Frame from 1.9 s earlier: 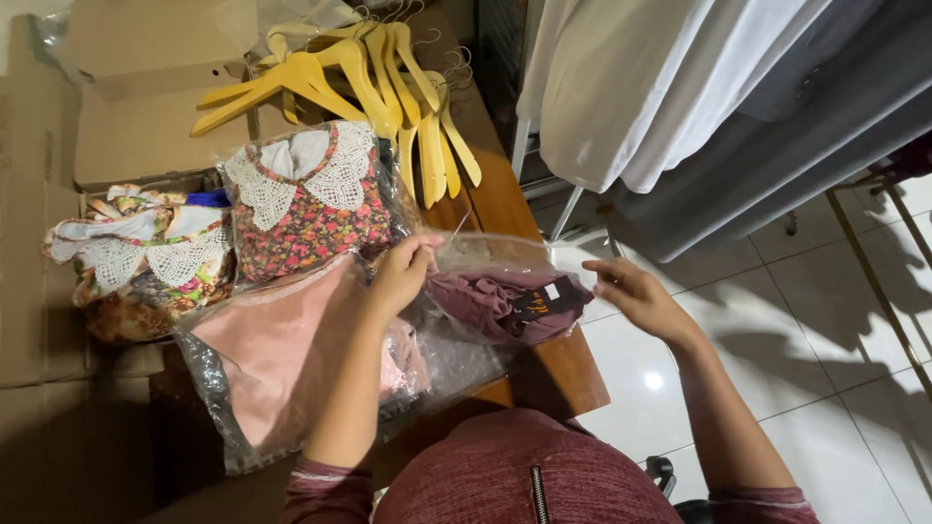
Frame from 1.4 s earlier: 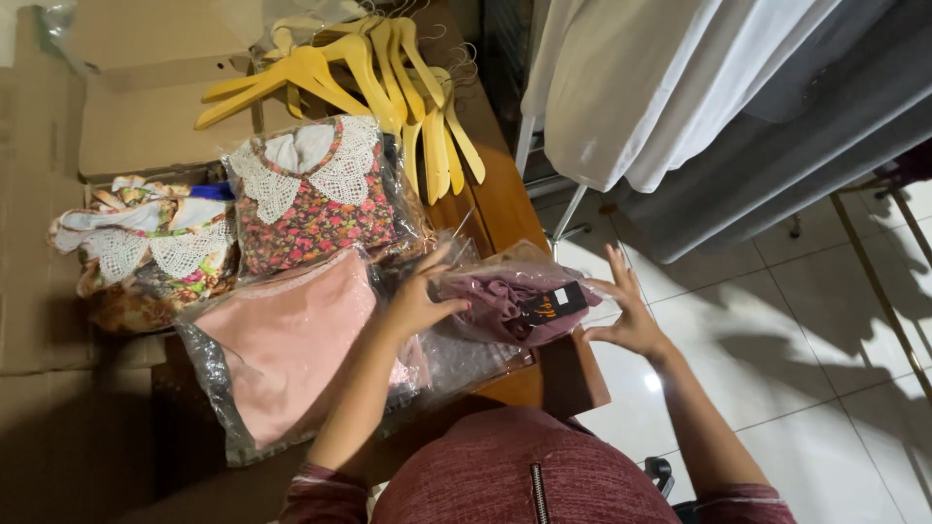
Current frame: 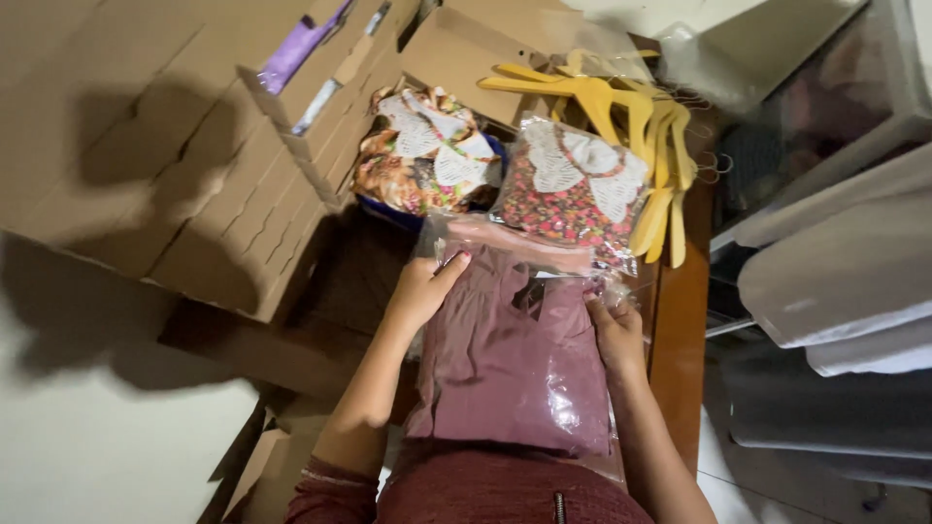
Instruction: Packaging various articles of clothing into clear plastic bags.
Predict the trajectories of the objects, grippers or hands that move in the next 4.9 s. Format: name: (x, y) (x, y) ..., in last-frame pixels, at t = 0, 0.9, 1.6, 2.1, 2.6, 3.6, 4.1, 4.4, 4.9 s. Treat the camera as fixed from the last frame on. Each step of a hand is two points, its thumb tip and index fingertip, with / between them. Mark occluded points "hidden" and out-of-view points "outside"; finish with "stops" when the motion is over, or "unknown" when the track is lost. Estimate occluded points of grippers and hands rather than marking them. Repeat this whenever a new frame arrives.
mauve garment in clear bag: (515, 346) (374, 273) (349, 268) (352, 265) (332, 256) stops
clear plastic bag: (566, 323) (566, 323) (566, 323) (566, 323) (566, 323) (566, 350) (614, 373) (697, 387) (769, 349)
left hand: (464, 261)/(444, 285) (347, 214)/(339, 228) (401, 278)/(368, 233) (396, 274)/(371, 232) (537, 400)/(547, 401) (530, 349)/(519, 324) (532, 350)/(524, 324) (556, 368)/(544, 337) (596, 359)/(593, 325)
right hand: (591, 297)/(584, 297) (407, 252)/(413, 250) (513, 343)/(504, 334) (550, 355)/(543, 348) (594, 377)/(594, 372) (579, 388)/(581, 387) (717, 426)/(702, 426) (848, 422)/(822, 424) (739, 450)/(722, 453)

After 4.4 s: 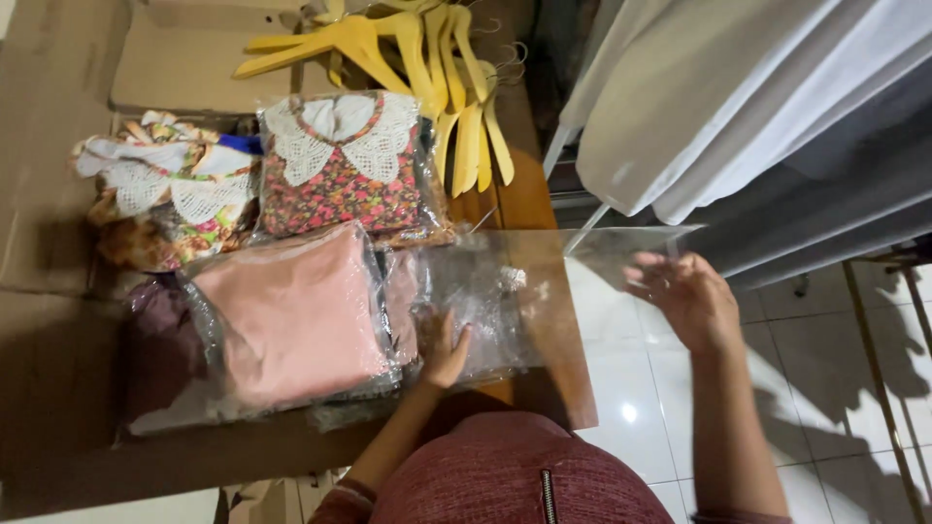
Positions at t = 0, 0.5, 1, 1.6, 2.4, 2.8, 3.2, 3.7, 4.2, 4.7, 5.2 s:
clear plastic bag: (561, 298) (620, 219) (531, 248) (536, 285) (539, 263) (539, 260) (553, 276) (553, 276) (504, 266) (505, 288) (505, 267)
orange floral blouse with lace collar: (172, 192) (172, 192) (172, 192) (172, 192) (188, 174) (152, 139) (163, 143) (447, 339) (582, 377) (707, 416) (687, 418)
left hand: (466, 326)/(443, 303) (472, 314)/(459, 280) (480, 339)/(462, 299) (356, 360)/(362, 341) (195, 197)/(188, 217) (143, 153)/(136, 143) (110, 182)/(155, 151) (393, 311)/(399, 263) (501, 325)/(506, 316) (531, 377)/(541, 357) (551, 346)/(561, 319)
right hand: (695, 262)/(675, 276) (632, 327)/(620, 337) (534, 345)/(528, 349) (507, 380)/(511, 389) (506, 314)/(515, 327) (505, 294)/(510, 307) (456, 244)/(444, 246) (577, 359)/(531, 339) (624, 408)/(600, 387) (754, 462)/(699, 413) (727, 441)/(706, 423)

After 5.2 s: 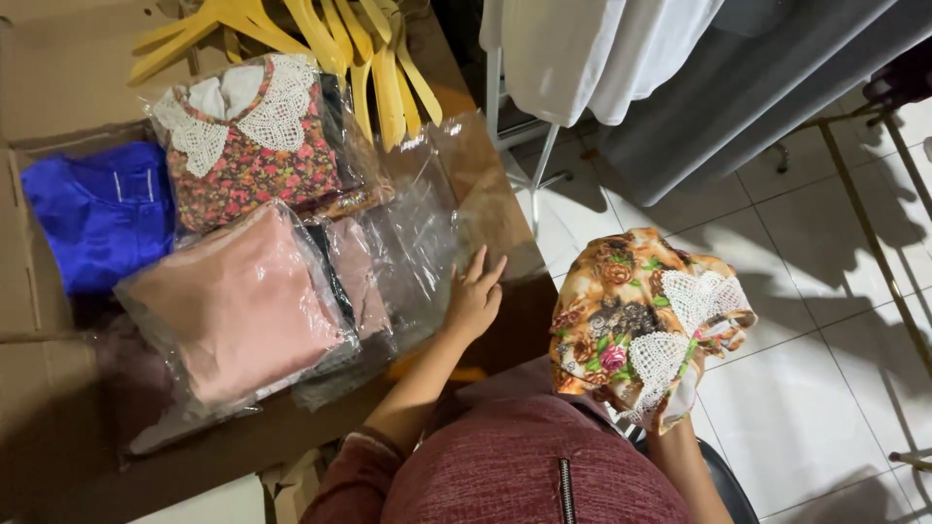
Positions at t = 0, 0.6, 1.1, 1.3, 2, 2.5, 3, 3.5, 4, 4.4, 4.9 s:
clear plastic bag: (451, 218) (465, 195) (466, 195) (466, 190) (452, 194) (454, 203) (453, 199) (441, 187) (451, 204) (484, 207) (472, 225)
orange floral blouse with lace collar: (645, 323) (631, 321) (631, 324) (608, 326) (544, 285) (542, 266) (533, 277) (506, 250) (495, 245) (501, 239) (481, 231)
left hand: (500, 286)/(504, 256) (465, 283)/(484, 266) (478, 263)/(476, 263) (473, 251)/(480, 248) (499, 297)/(475, 248) (486, 303)/(495, 252) (497, 289)/(510, 259) (502, 297)/(546, 261) (522, 278)/(556, 230) (521, 311)/(581, 268) (528, 315)/(576, 280)
right hand: (691, 335)/(668, 323) (673, 331)/(658, 322) (668, 332)/(651, 320) (652, 331)/(629, 320) (584, 283)/(554, 282) (567, 268)/(546, 261) (554, 293)/(551, 285) (531, 277)/(527, 272) (520, 280)/(526, 256) (555, 264)/(511, 258) (533, 268)/(518, 255)

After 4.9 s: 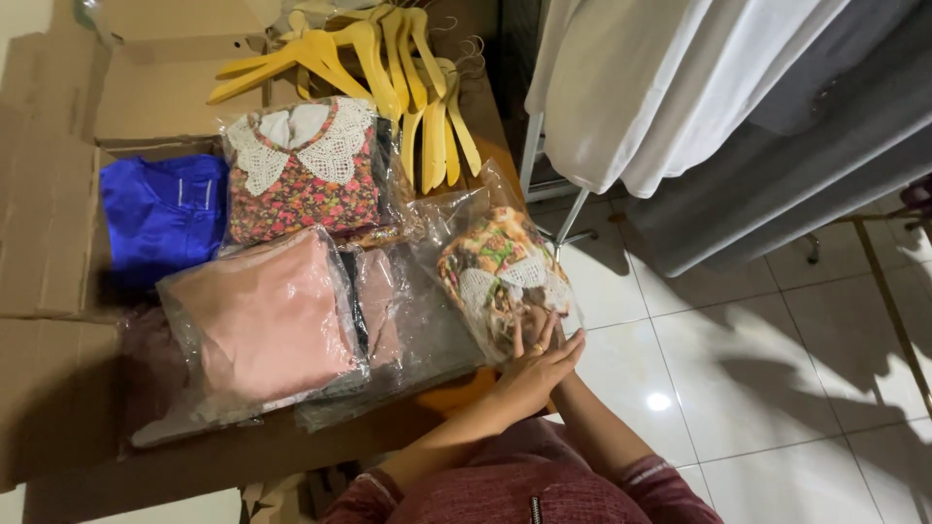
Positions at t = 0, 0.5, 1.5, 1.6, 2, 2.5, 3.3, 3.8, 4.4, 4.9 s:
clear plastic bag: (495, 269) (479, 283) (503, 326) (498, 334) (495, 332) (501, 326) (511, 328) (492, 321) stops
orange floral blouse with lace collar: (502, 277) (473, 266) (490, 332) (479, 329) (473, 328) (477, 318) (491, 320) (474, 318) (467, 317) (470, 311)
left hand: (537, 366)/(587, 339) (557, 402)/(635, 378) (549, 438)/(551, 437) (562, 455)/(561, 457) (526, 425)/(526, 433) (513, 361)/(513, 319) (462, 319)/(472, 305) (432, 378)/(444, 369) (440, 388)/(449, 381) (449, 389)/(459, 380)
right hand: (548, 319)/(536, 305) (511, 278)/(512, 269) (537, 354)/(533, 337) (516, 351)/(511, 336) (532, 339)/(531, 328) (584, 322)/(576, 303) (600, 336)/(576, 331) (521, 316)/(503, 305) (493, 313)/(493, 295) (446, 308)/(444, 275)

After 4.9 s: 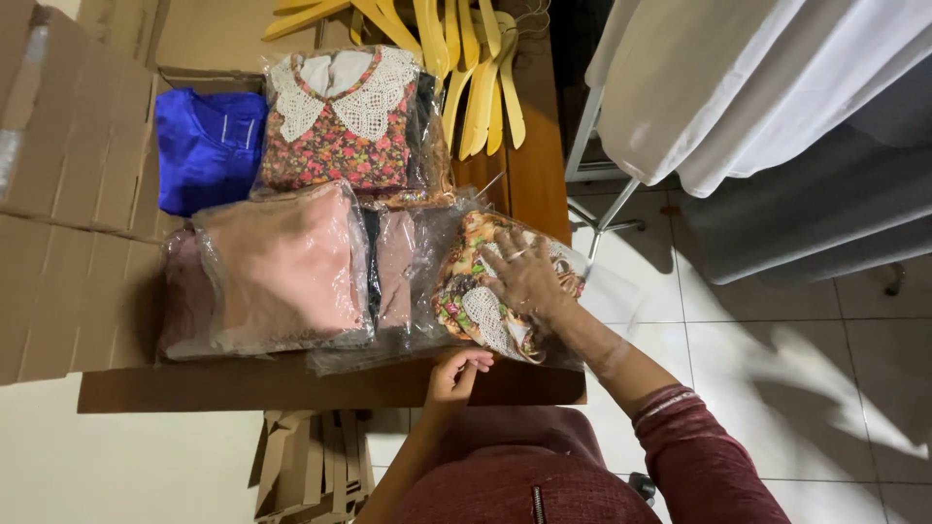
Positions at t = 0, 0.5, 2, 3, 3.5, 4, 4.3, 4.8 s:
clear plastic bag: (532, 294) (548, 294) (542, 295) (550, 213) (507, 285) (502, 281) (503, 281) (499, 273)
orange floral blouse with lace collar: (505, 287) (516, 285) (522, 299) (533, 217) (508, 269) stops
left hand: (475, 362)/(486, 354) (458, 308)/(436, 272) unknown
right hand: (482, 281)/(483, 246) (654, 380)/(646, 361) (622, 323)/(615, 320) (653, 252)/(643, 246) (574, 331)/(565, 325) (574, 345)/(567, 344) (573, 322)/(565, 333) (476, 358)/(476, 318)

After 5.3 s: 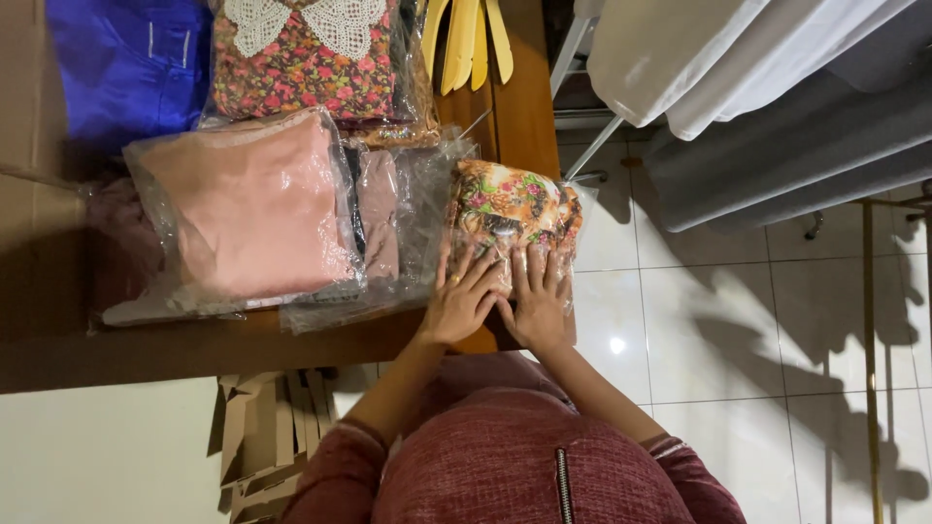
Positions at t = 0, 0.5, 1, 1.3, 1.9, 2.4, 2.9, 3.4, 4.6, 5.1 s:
clear plastic bag: (510, 233) (509, 232) (515, 233) (505, 261) (496, 266) (500, 262) (510, 266) (516, 262) (505, 254) (510, 251)
orange floral blouse with lace collar: (513, 230) (509, 232) (515, 233) (505, 261) (496, 266) (500, 262) (510, 266) (516, 262) (505, 254) (510, 251)
left hand: (495, 295)/(501, 267) (458, 289)/(494, 250) (465, 222)/(476, 187) (448, 205)/(442, 194) (493, 245)/(469, 207) (494, 242)/(470, 204) (498, 242)/(474, 206) (500, 237)/(476, 201) (489, 230)/(466, 191) (492, 228)/(471, 190)
right hand: (494, 296)/(516, 250) (530, 293)/(508, 264) (577, 204)/(574, 183) (566, 199)/(571, 192) (514, 241)/(538, 205) (514, 234)/(548, 198) (574, 193)/(582, 193) (586, 194)/(582, 205) (562, 184)/(560, 192) (579, 180)/(575, 188)

